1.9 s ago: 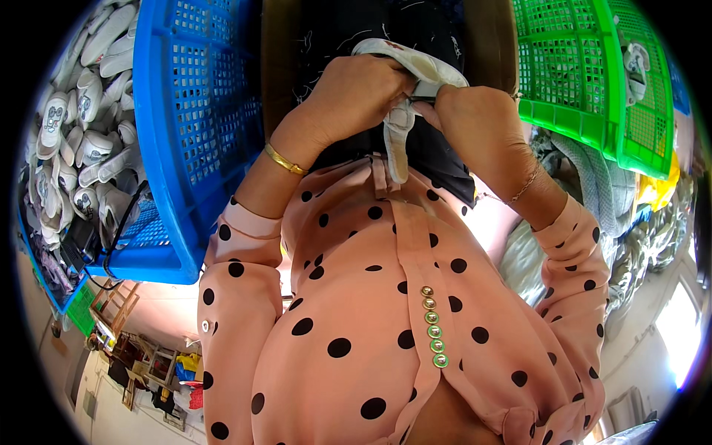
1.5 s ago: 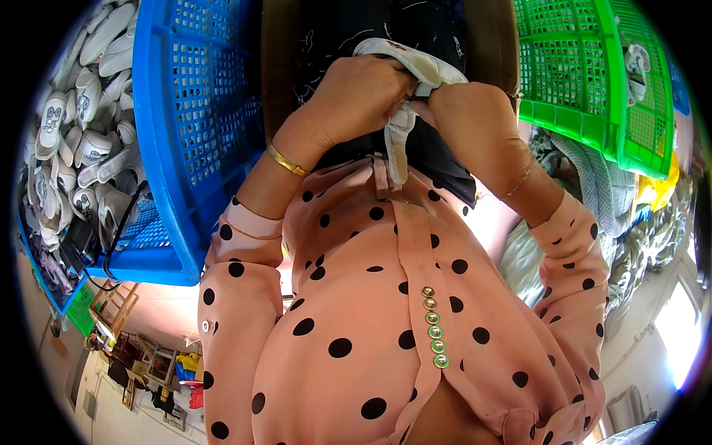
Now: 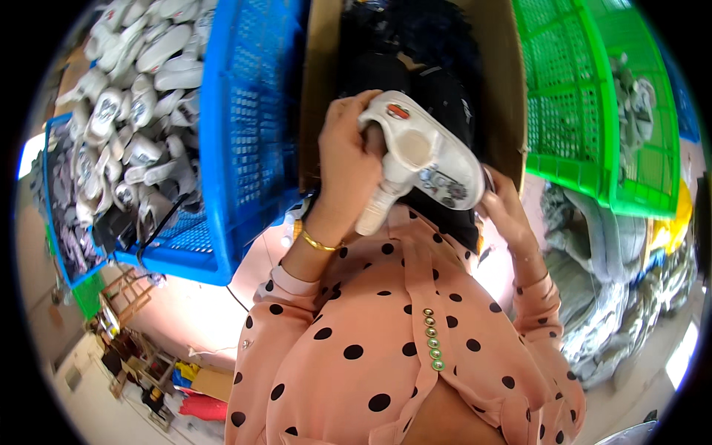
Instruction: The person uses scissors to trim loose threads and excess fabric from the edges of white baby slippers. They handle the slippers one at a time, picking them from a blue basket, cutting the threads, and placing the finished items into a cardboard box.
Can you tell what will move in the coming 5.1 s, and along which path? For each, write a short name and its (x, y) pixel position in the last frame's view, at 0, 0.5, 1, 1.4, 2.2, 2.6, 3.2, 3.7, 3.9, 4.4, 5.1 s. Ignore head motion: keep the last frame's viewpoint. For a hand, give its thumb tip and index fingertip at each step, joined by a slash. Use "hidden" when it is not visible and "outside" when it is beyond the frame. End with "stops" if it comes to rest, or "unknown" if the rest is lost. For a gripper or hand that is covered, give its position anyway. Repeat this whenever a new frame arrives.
white baby slipper: (421, 154) (567, 90) hidden hidden hidden hidden hidden hidden hidden hidden hidden
white baby slipper: hidden hidden (175, 70) (200, 57) (436, 124) (442, 177) (421, 196) (427, 198) (429, 198) (429, 194) (432, 192)
small metal thread scissors: (487, 181) (494, 159) (499, 141) (503, 129) (487, 103) (477, 165) (464, 181) (456, 185) (450, 186) (446, 180) (444, 174)
left hand: (379, 130)/(384, 97) (238, 190)/(248, 156) (191, 78)/(186, 61) (184, 74)/(192, 63) (447, 196)/(442, 185) outside/(550, 438) (411, 202)/(415, 169) (415, 169)/(414, 168) (415, 163)/(416, 162) (416, 157)/(415, 160) (425, 156)/(421, 159)
right hand: (480, 191)/(468, 169) (588, 128)/(576, 129) (512, 132)/(487, 141) (504, 123)/(484, 138) (459, 106)/(463, 123) (455, 175)/(463, 190) (442, 189)/(435, 205) (445, 197)/(460, 195) (436, 197)/(462, 197) (438, 186)/(467, 190) (437, 186)/(467, 189)

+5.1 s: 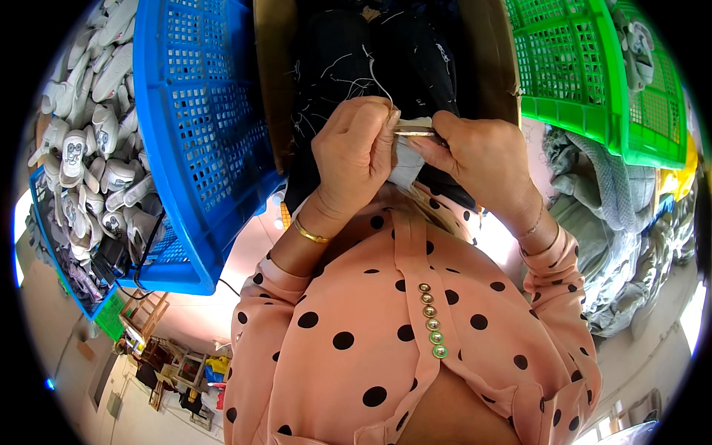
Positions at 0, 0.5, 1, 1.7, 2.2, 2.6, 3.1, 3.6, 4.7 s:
white baby slipper: (406, 156) (410, 146) (416, 141) (410, 145) (401, 142) (407, 147) (398, 146) (400, 146) (404, 151)
small metal thread scissors: (421, 131) (428, 105) (433, 94) (422, 94) (420, 96) (416, 95) (420, 103) (425, 102) (432, 113)
left hand: (393, 114)/(388, 118) (366, 91)/(380, 96) (402, 142)/(405, 124) (394, 141)/(399, 125) (367, 118)/(369, 122) (390, 135)/(394, 134) (352, 121)/(355, 117) (379, 144)/(375, 133) (353, 119)/(366, 117)
right hand: (413, 146)/(452, 144) (408, 136)/(423, 108) (408, 107)/(406, 98) (398, 108)/(405, 104) (397, 117)/(402, 102) (395, 113)/(401, 102) (394, 127)/(406, 108) (399, 125)/(410, 107) (410, 132)/(421, 112)

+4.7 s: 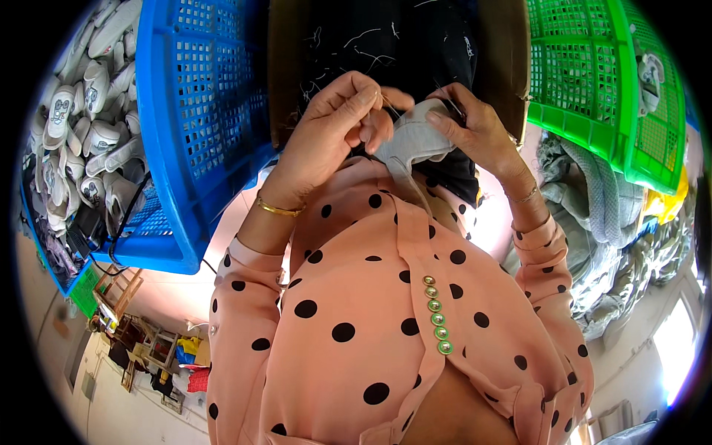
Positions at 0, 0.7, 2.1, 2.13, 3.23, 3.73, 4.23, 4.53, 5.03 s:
white baby slipper: (416, 136) (432, 146) (394, 157) (395, 160) (389, 179) (389, 176) (390, 177) (394, 175) (415, 169)
small metal thread scissors: (451, 102) (465, 126) (457, 133) (455, 133) (419, 153) (420, 149) (418, 149) (437, 136) (443, 112)
left hand: (376, 93)/(388, 94) (424, 107)/(413, 135) (382, 121)/(387, 124) (386, 124)/(391, 128) (398, 120)/(402, 135) (396, 116)/(398, 135) (397, 115)/(400, 134) (400, 115)/(403, 134) (409, 147)/(402, 127)
right hand: (427, 117)/(437, 100) (452, 139)/(472, 125) (420, 142)/(431, 113) (417, 148)/(427, 120) (412, 167)/(453, 159) (417, 162)/(454, 153) (412, 163)/(454, 155) (419, 151)/(451, 143) (422, 126)/(415, 129)

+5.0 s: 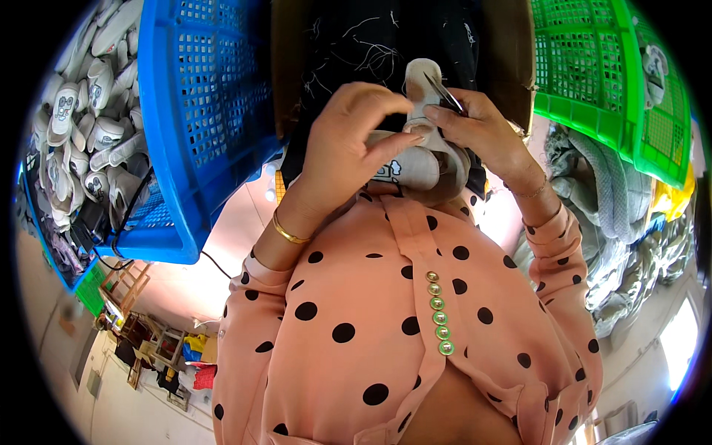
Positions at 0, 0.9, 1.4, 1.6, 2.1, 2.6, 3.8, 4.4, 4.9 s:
white baby slipper: (421, 156) (421, 134) (424, 133) (422, 135) (426, 138) (425, 136) (414, 137) (421, 141) (418, 144)
small metal thread scissors: (447, 97) (453, 102) (455, 95) (458, 84) (443, 90) (464, 68) (463, 100) (453, 104) (459, 108)
left hand: (413, 132)/(406, 111) (397, 76)/(402, 81) (415, 96)/(415, 85) (415, 92)/(414, 90) (420, 100)/(420, 96) (420, 107)/(422, 98) (402, 81)/(405, 89) (404, 90)/(407, 96) (411, 102)/(413, 105)
right hand: (427, 110)/(419, 115) (433, 102)/(439, 106) (434, 99)/(432, 105) (438, 100)/(469, 92) (434, 103)/(476, 105) (453, 76)/(456, 80) (446, 114)/(489, 111) (446, 119)/(488, 117) (433, 113)/(457, 94)

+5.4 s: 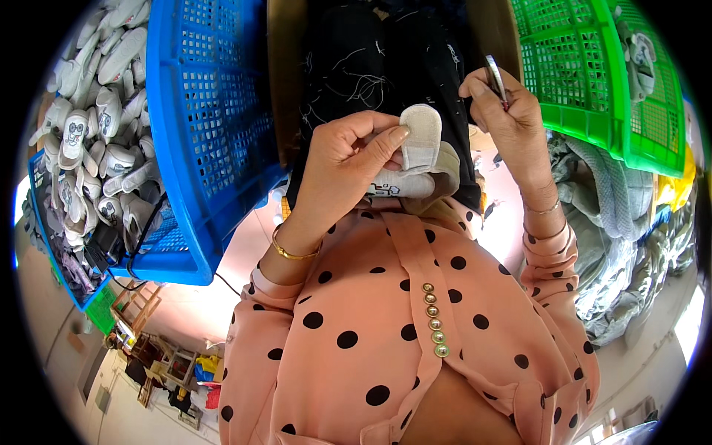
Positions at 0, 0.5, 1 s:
small metal thread scissors: (496, 82) (462, 101) (467, 89)
left hand: (405, 131)/(410, 129) (404, 138)/(411, 131) (403, 121)/(406, 106)
right hand: (458, 99)/(460, 99) (434, 113)/(430, 124) (433, 103)/(429, 112)

